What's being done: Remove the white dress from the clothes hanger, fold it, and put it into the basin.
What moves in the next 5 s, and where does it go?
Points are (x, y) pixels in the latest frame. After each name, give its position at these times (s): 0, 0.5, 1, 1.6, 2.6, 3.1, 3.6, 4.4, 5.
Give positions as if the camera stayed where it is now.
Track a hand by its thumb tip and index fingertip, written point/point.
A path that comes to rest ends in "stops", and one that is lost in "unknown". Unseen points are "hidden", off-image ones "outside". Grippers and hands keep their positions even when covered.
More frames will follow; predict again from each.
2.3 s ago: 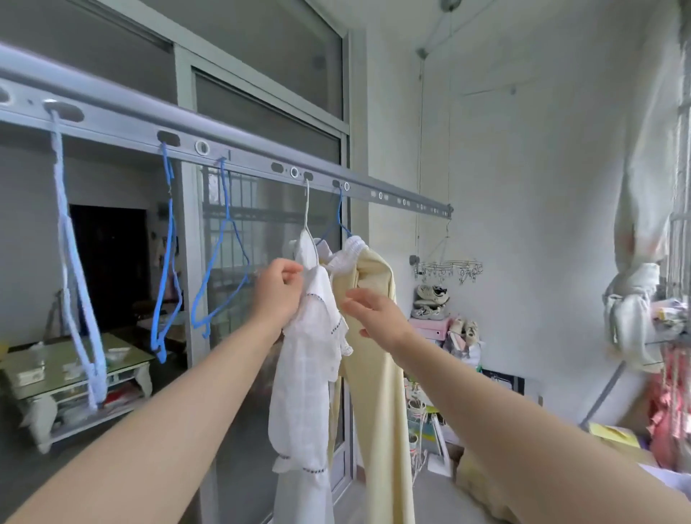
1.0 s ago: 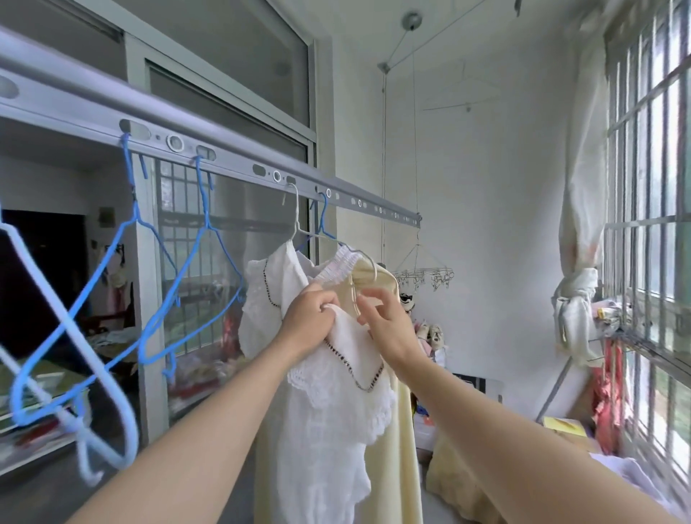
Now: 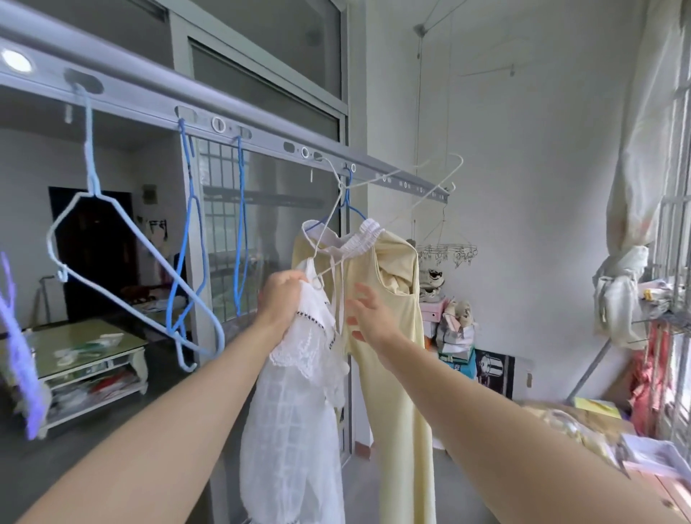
white dress: (295, 405) (256, 411) (243, 381) (289, 396) outside outside outside outside (583, 479)
white wire hanger: (373, 205) (351, 218) (352, 212) (368, 199) (367, 228) stops
left hand: (301, 294)/(308, 297) (275, 281)/(275, 282) (255, 275)/(253, 276) (312, 281)/(303, 273) (514, 352)/(479, 349) (524, 471)/(506, 453) (483, 274)/(517, 270) (498, 393)/(471, 373) (486, 221)/(496, 227)
right hand: (348, 298)/(353, 282) (338, 271)/(346, 274) (311, 269)/(311, 271) (317, 289)/(318, 285) (488, 507)/(478, 481) outside/(667, 469) outside (684, 341)/(689, 348) outside/(682, 224)

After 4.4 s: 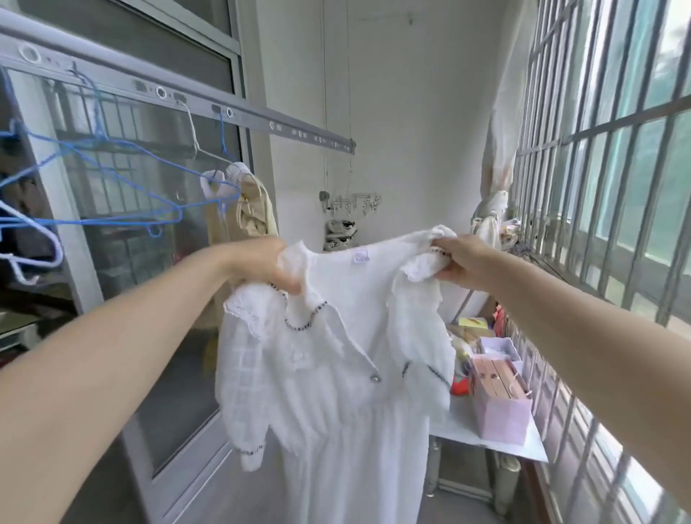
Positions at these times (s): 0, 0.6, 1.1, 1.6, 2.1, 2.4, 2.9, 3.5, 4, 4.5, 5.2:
white dress: (345, 384) (351, 339) (355, 281) (368, 311) (377, 464) (376, 508) (367, 522) (361, 523) (348, 514) (366, 458) (393, 459)
left hand: (302, 292)/(292, 283) (288, 159)/(295, 163) (266, 94)/(273, 95) (286, 137)/(292, 141) (333, 316)/(333, 313) (328, 396)/(328, 366) (343, 410)/(329, 394) (353, 409)/(340, 406) (386, 421)/(385, 405) (375, 341)/(379, 326) (332, 347)/(313, 309)
right hand: (430, 244)/(429, 248) (419, 171)/(409, 158) (415, 89)/(400, 80) (407, 150)/(406, 158) (422, 336)/(416, 334) (418, 376)/(421, 374) (421, 414)/(421, 413) (378, 418)/(384, 407) (375, 405)/(357, 400) (380, 459)/(386, 414) (410, 449)/(392, 426)

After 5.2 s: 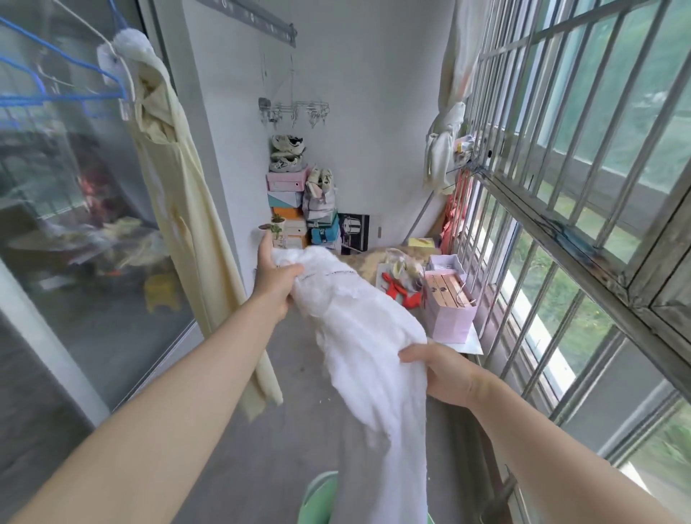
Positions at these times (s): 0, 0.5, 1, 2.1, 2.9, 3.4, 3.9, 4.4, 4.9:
white dress: (376, 373) (380, 379) (372, 368) (369, 399) (365, 413) (362, 423) (375, 412) (368, 408) (364, 396)
left hand: (300, 268)/(273, 227) (337, 314)/(337, 311) (344, 287)/(365, 297) (355, 305)/(345, 316) (355, 346)/(355, 315) (353, 341)/(346, 321) (349, 316)/(335, 314) (328, 304)/(328, 297) (344, 289)/(350, 292)
right hand: (396, 363)/(374, 343) (402, 299)/(377, 286) (397, 265)/(384, 258) (372, 355)/(393, 304) (373, 359)/(382, 311) (400, 343)/(401, 326) (378, 379)/(391, 349) (379, 392)/(381, 376) (387, 388)/(381, 339)

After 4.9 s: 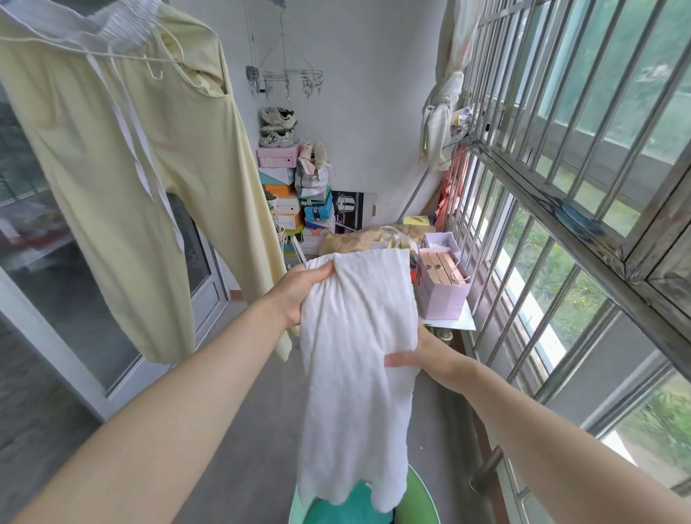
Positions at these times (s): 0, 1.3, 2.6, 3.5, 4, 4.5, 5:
white dress: (358, 373) (375, 391) (372, 400) (361, 396) (376, 335) (380, 304) (383, 309)
left hand: (338, 265)/(344, 268) (346, 334)/(339, 323) (354, 336)/(345, 329) (342, 306)/(337, 293) (387, 374)/(343, 297) (352, 339)/(355, 325) (319, 286)/(344, 299)
right hand: (382, 364)/(376, 315) (393, 331)/(394, 321) (394, 351)/(424, 294) (385, 343)/(383, 330) (401, 308)/(402, 301) (419, 294)/(398, 288) (425, 311)/(402, 307)

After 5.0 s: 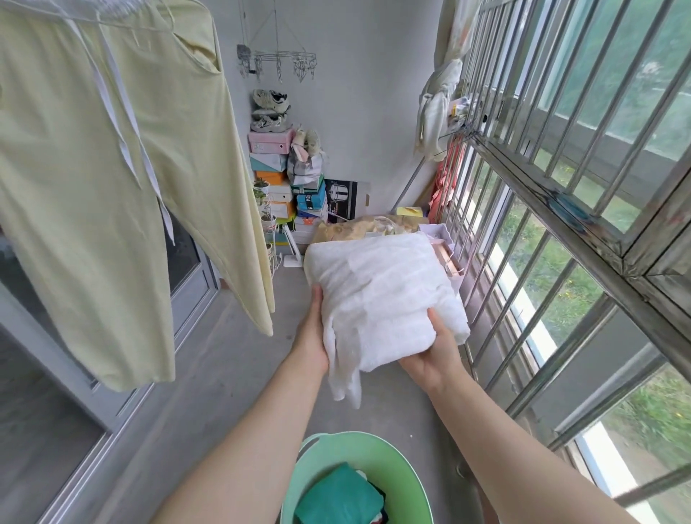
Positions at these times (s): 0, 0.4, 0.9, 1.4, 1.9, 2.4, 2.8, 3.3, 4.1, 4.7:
white dress: (383, 303) (401, 300) (379, 309) (380, 321) (377, 378) (375, 409) (379, 405) (376, 448) (342, 488) (341, 487)
left hand: (318, 278)/(344, 292) (325, 315)/(319, 303) (342, 295)/(359, 299) (351, 322)/(364, 314) (344, 350)/(355, 358) (352, 381)/(349, 388) (305, 370)/(343, 382) (350, 452)/(357, 455) (331, 519)/(316, 506) (342, 511)/(323, 480)
right hand: (426, 305)/(402, 300) (433, 293)/(425, 287) (422, 305)/(394, 304) (417, 318)/(386, 315) (405, 367)/(394, 365) (405, 376)/(395, 384) (409, 387)/(388, 388) (394, 441)/(383, 447) (369, 484)/(368, 488) (342, 505)/(334, 477)

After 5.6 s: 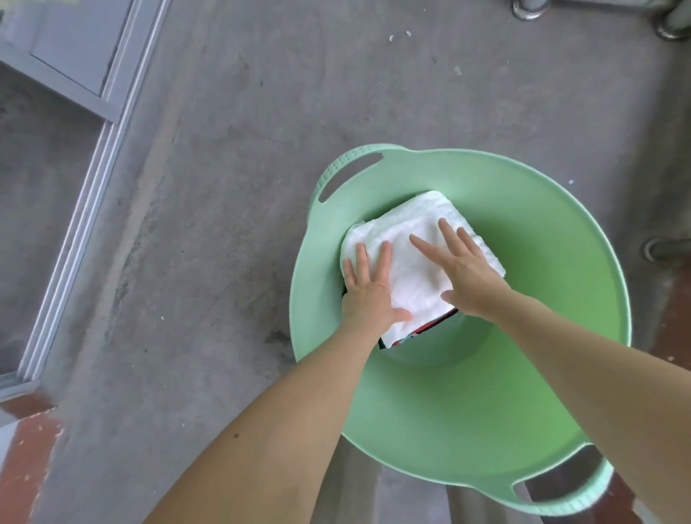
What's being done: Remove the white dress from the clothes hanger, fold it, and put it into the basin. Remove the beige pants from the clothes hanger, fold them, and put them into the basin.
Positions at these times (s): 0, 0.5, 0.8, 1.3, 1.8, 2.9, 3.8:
white dress: (419, 265) (404, 281) (404, 281) (404, 281) (404, 281) hidden hidden
left hand: (411, 311)/(380, 241) (363, 285)/(358, 265) (291, 278)/(315, 260) unknown
right hand: (453, 284)/(415, 231) (441, 267)/(420, 229) (432, 327)/(403, 259) unknown

